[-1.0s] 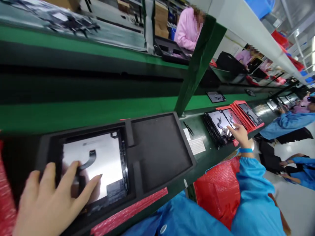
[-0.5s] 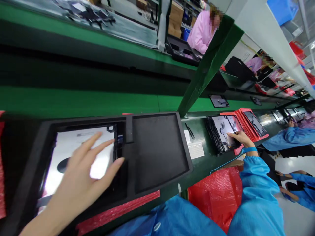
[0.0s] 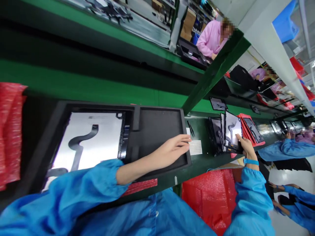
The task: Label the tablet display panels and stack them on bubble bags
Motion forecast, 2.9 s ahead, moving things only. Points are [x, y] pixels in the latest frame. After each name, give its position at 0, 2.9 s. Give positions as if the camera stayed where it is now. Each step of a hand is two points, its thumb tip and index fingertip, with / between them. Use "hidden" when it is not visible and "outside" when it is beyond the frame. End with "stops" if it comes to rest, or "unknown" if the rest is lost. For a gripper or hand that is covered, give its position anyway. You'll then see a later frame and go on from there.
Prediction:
tablet display panel with flex cable: [233, 131] [162, 142]
left hand: [191, 147]/[193, 139] [152, 132]/[150, 118]
right hand: [235, 133]/[236, 139] [181, 142]/[184, 132]

